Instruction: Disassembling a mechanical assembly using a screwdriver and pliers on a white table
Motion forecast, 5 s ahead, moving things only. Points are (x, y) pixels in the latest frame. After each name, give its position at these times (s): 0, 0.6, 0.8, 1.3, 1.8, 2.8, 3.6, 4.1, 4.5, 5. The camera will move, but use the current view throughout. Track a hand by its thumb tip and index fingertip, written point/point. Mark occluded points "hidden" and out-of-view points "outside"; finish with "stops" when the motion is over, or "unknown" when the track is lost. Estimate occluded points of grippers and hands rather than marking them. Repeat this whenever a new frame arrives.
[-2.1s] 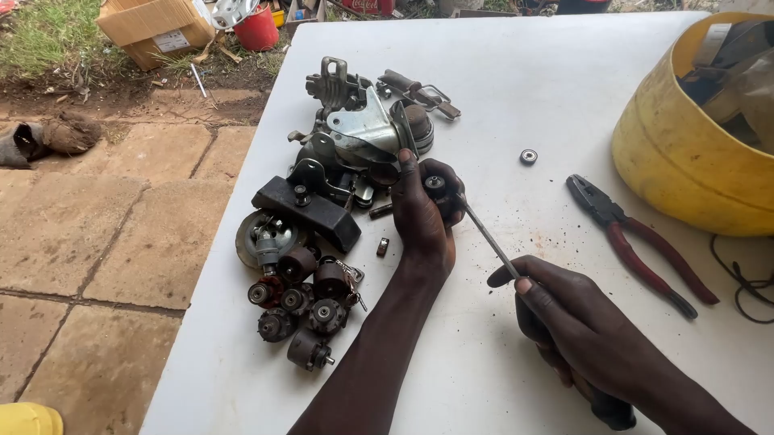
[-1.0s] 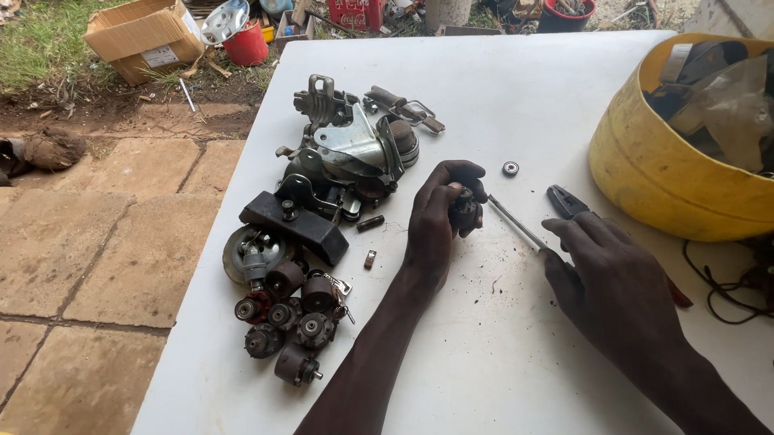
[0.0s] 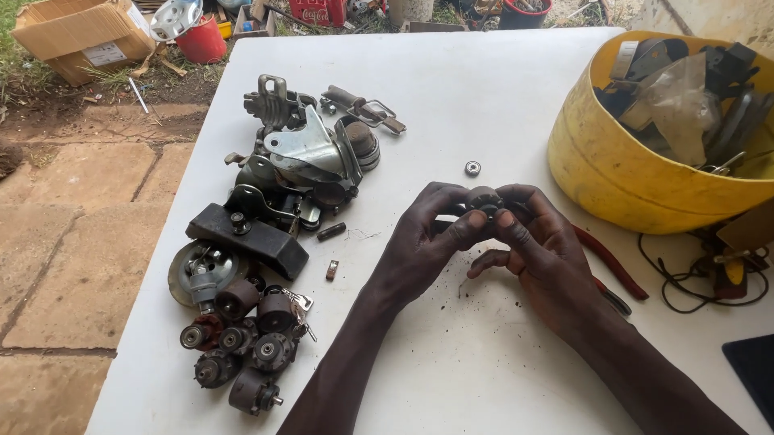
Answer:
screwdriver with black and orange handle: hidden (602, 300) (602, 300) (602, 300) (602, 300) (602, 300) (602, 300) (524, 222) (491, 299) (473, 254)
small dark motor rotor: (484, 205) (480, 216) (484, 217) (467, 214) (471, 222) (475, 240) (428, 197) (393, 199) (398, 202) (396, 205)
left hand: (484, 216)/(486, 197) (483, 220)/(485, 210) (481, 216)/(487, 202) (480, 213)/(477, 205) (473, 205)/(479, 222) (476, 207)/(451, 246) (422, 176)/(435, 185) (382, 176)/(404, 190) (384, 175)/(405, 186) (390, 175)/(409, 192)
right hand: (498, 214)/(484, 189) (497, 217)/(478, 187) (503, 214)/(478, 185) (492, 222)/(477, 207) (466, 247)/(477, 222) (468, 259)/(486, 246) (538, 239)/(573, 239) (536, 231)/(550, 237) (474, 267)/(472, 294) (480, 257)/(462, 263)

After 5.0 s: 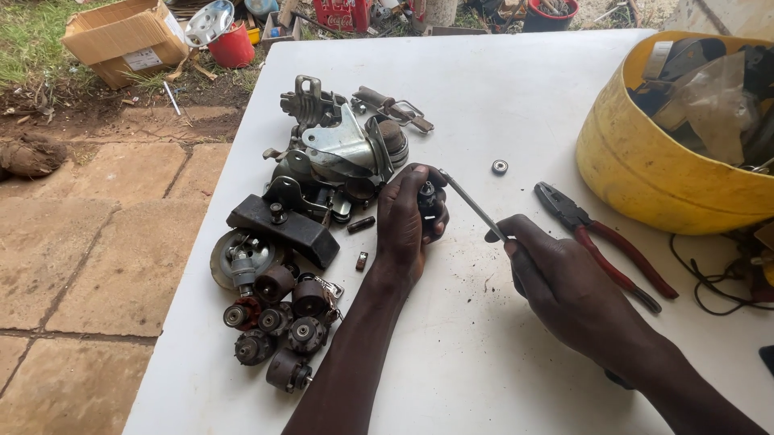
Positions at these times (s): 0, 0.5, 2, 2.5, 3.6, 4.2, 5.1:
screwdriver with black and orange handle: (508, 244) (504, 239) (525, 309) (537, 288) (519, 255) (534, 294) (522, 283)
small dark motor rotor: (428, 199) (429, 200) (441, 211) (443, 199) stops
left hand: (423, 169)/(440, 186) (422, 169)/(435, 177) (428, 185)/(447, 196) (429, 188)/(452, 179) (430, 185)/(464, 182) (436, 170)/(458, 183) (436, 170)/(459, 183)
right hand: (511, 251)/(492, 256) (512, 251)/(497, 254) (487, 252)/(471, 271) (512, 238)/(501, 261) (506, 250)/(511, 276) (503, 246)/(493, 270) (496, 245)/(501, 275)

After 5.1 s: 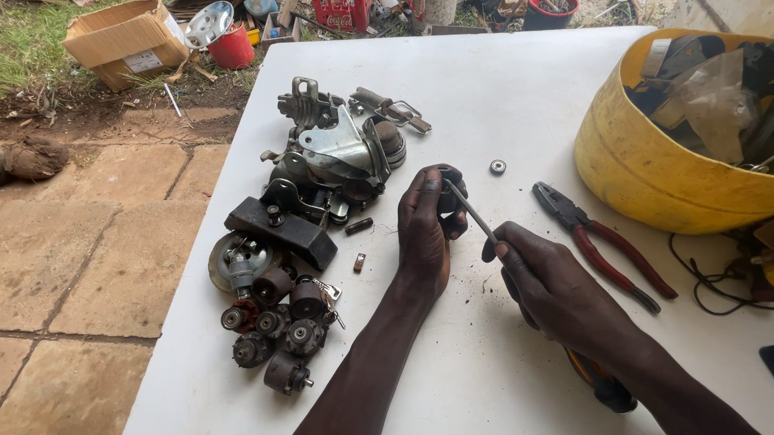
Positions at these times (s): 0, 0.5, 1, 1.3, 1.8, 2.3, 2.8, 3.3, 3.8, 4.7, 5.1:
screwdriver with black and orange handle: (520, 284) (516, 280) (513, 239) (517, 237) (543, 230) (572, 244) stops
small dark motor rotor: (446, 197) (448, 199) (444, 195) (436, 189) (436, 185) (487, 206) (493, 238) (454, 218) (456, 215) (484, 198) (497, 214)
small ball bearing: hidden hidden hidden (430, 167) (436, 168) (470, 176) (506, 184) (545, 192) (581, 303) (542, 204) hidden
left hand: (434, 171)/(457, 183) (434, 177)/(458, 183) (429, 168)/(452, 177) (428, 181)/(446, 174) (434, 182)/(449, 178) (486, 216)/(505, 171) (507, 244)/(522, 203) (463, 220)/(475, 184) (462, 217)/(484, 200) (479, 217)/(466, 152) (489, 226)/(488, 161)
right hand: (494, 246)/(499, 276) (493, 250)/(493, 277) (514, 241)/(535, 275) (517, 237)/(556, 267) (531, 230)/(550, 253) (507, 242)/(505, 194) (517, 251)/(511, 241) (556, 199)/(541, 191) (600, 313)/(580, 299) (559, 213)/(537, 191) (529, 224)/(530, 206)

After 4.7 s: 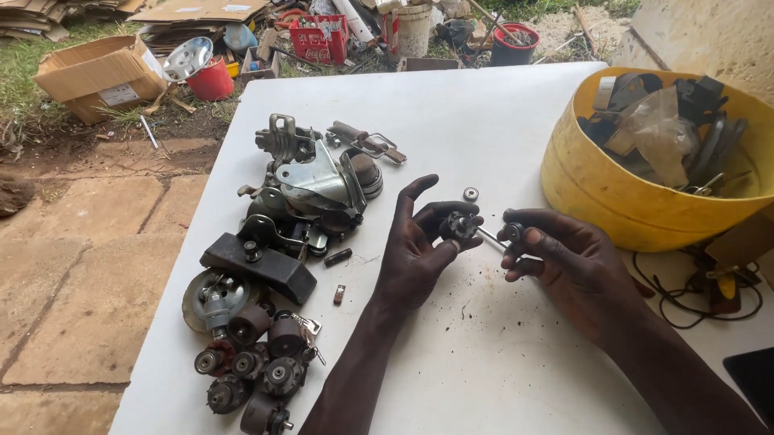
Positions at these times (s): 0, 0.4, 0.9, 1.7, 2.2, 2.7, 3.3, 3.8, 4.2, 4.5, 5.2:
small dark motor rotor: (458, 226) (471, 241) (477, 255) (471, 250) (455, 249) (462, 262) (459, 270) (448, 267) (450, 252) stops
small ball bearing: (513, 231) hidden hidden hidden (523, 234) (504, 242) (487, 266) (480, 273) (484, 266) (487, 261) (494, 250)
left hand: (455, 245)/(439, 183) (465, 253)/(461, 191) (470, 269)/(482, 199) (462, 259)/(486, 228) (444, 256)/(480, 239) (502, 245)/(502, 250) (472, 237)/(479, 241) (456, 229)/(468, 241) (483, 239)/(487, 235) (488, 249)/(488, 244) (490, 249)/(490, 242)
right hand: (529, 239)/(507, 218) (503, 250)/(502, 233) (488, 268)/(488, 259) (502, 253)/(496, 246) (531, 239)/(515, 237) (513, 245)/(500, 242) (491, 267)/(482, 268) (481, 277)/(471, 271) (502, 259)/(491, 247) (501, 256)/(490, 243) (501, 251)/(490, 239)

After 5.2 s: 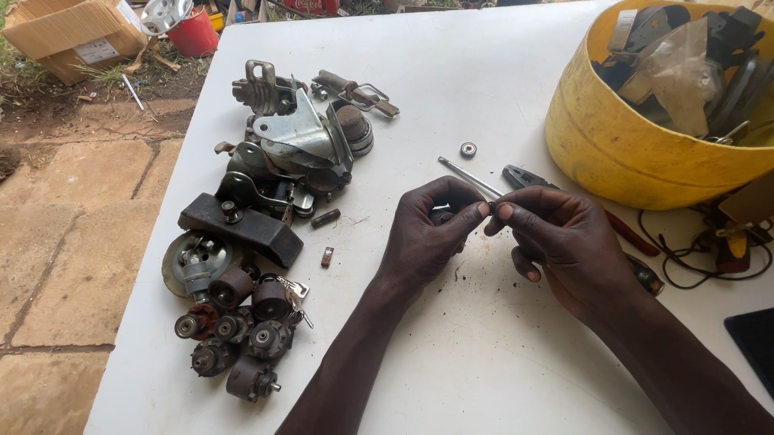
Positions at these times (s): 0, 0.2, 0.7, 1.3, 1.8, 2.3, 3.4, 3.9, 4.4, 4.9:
small dark motor rotor: (443, 216) (442, 216) (441, 212) (468, 228) (469, 231) (467, 227) (443, 211) (437, 209) (451, 216) (462, 226)
small ball bearing: (491, 208) (492, 208) (493, 208) (477, 224) (477, 226) hidden (513, 224) (493, 218) (494, 214) (475, 226)
left hand: (487, 207)/(487, 200) (489, 205)/(487, 200) (476, 193)/(486, 198) (468, 206)/(491, 193) (467, 210)/(487, 190) (466, 202)/(483, 182) (431, 178)/(458, 173) (423, 176)/(451, 172) (440, 182)/(470, 182) (453, 192)/(484, 197)
right hand: (499, 209)/(487, 196) (496, 212)/(484, 197) (497, 210)/(485, 196) (482, 225)/(472, 214) (483, 225)/(474, 215) (482, 231)/(471, 217) (520, 244)/(505, 201) (485, 234)/(479, 205) (491, 220)/(473, 206) (482, 228)/(477, 225)

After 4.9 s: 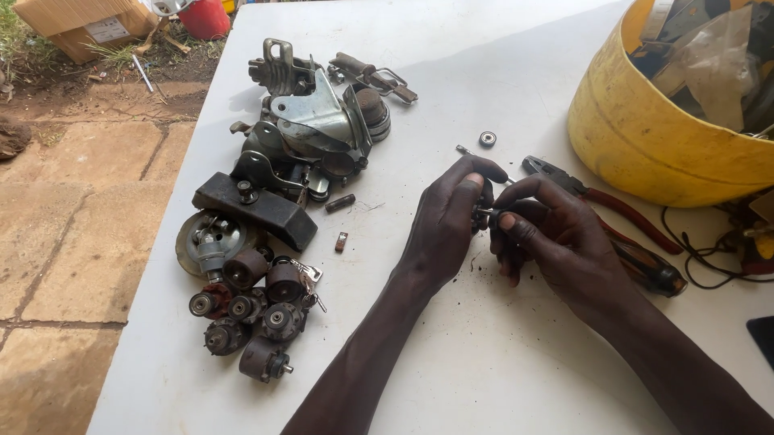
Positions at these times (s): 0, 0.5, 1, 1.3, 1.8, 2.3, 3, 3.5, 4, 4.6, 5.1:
small dark motor rotor: (480, 216) (482, 219) (489, 220) (468, 207) (452, 204) (482, 213) (515, 209) (502, 204) (502, 198) (519, 201) (566, 141)
small ball bearing: (495, 216) (494, 219) (517, 185) (533, 163) hidden hidden hidden hidden hidden hidden hidden
left hand: (473, 181)/(504, 188) (474, 183)/(501, 195) (485, 185)/(494, 205) (490, 174)/(483, 180) (463, 181)/(462, 170) (483, 169)/(505, 180) (511, 184)/(520, 147) (484, 171)/(507, 185) (511, 212)/(507, 183) (521, 220)/(522, 174) (514, 219)/(471, 133)
right hand: (502, 218)/(497, 215) (498, 222)/(506, 224) (499, 222)/(506, 222) (552, 177)/(528, 176) (582, 180)/(582, 165) (492, 233)/(493, 209) (492, 240)/(493, 206) (506, 224)/(517, 181) (520, 204)/(514, 186) (560, 173)/(558, 195) (555, 143)/(566, 131)

